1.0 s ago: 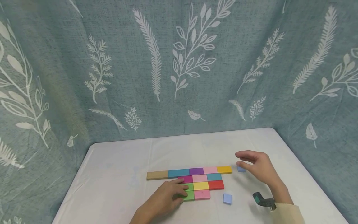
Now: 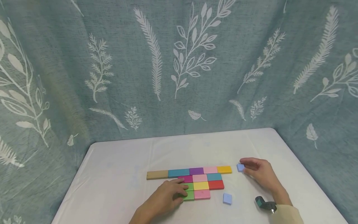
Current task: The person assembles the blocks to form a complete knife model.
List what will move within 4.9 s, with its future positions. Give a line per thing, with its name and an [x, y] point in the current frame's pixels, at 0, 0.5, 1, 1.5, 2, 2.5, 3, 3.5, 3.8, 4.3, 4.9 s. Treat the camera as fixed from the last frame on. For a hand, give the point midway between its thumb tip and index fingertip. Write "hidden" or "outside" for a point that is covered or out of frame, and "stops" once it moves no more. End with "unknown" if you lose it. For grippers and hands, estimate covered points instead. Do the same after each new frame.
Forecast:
small light blue square block: [241, 167] [230, 170] [225, 176] stops
small light blue square block: [228, 198] [228, 198] [228, 198] [228, 198] [228, 198] [228, 198] [228, 198] [226, 198] [223, 193] [215, 192] [213, 193]
right hand: [233, 163] [222, 167] [216, 171] [215, 173] [219, 172] [232, 185] [222, 193] [218, 194] [215, 189] [207, 189] [205, 188]

